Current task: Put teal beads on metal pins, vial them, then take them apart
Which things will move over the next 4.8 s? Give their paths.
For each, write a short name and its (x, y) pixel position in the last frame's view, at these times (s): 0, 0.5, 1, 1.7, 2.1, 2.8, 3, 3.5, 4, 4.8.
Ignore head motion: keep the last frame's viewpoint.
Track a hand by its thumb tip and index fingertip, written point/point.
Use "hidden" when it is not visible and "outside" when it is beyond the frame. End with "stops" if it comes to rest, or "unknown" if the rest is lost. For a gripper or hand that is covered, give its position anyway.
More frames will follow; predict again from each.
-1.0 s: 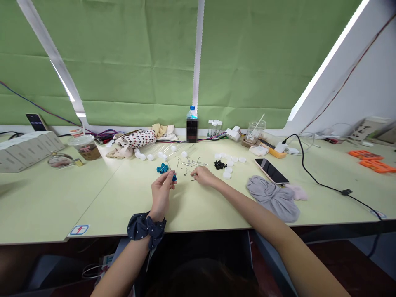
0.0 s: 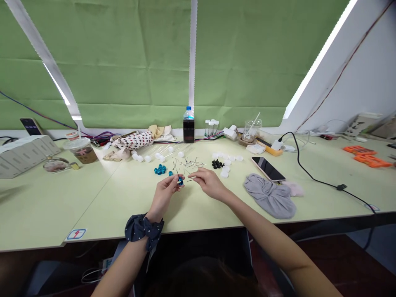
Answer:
teal bead on a metal pin: (180, 181) (187, 183) (187, 187) (187, 188) (188, 186) (191, 186) stops
thin metal pin: (188, 177) (191, 183) (191, 185) (192, 187) (193, 185) stops
left hand: (179, 178)/(183, 176) (190, 187)/(191, 179) (192, 192)/(188, 187) (193, 193)/(187, 188) (193, 190)/(190, 186) stops
right hand: (195, 178)/(187, 177) (198, 185)/(191, 184) (196, 186)/(189, 184) (196, 187)/(188, 186) (197, 186)/(194, 187) (201, 182)/(199, 184) stops

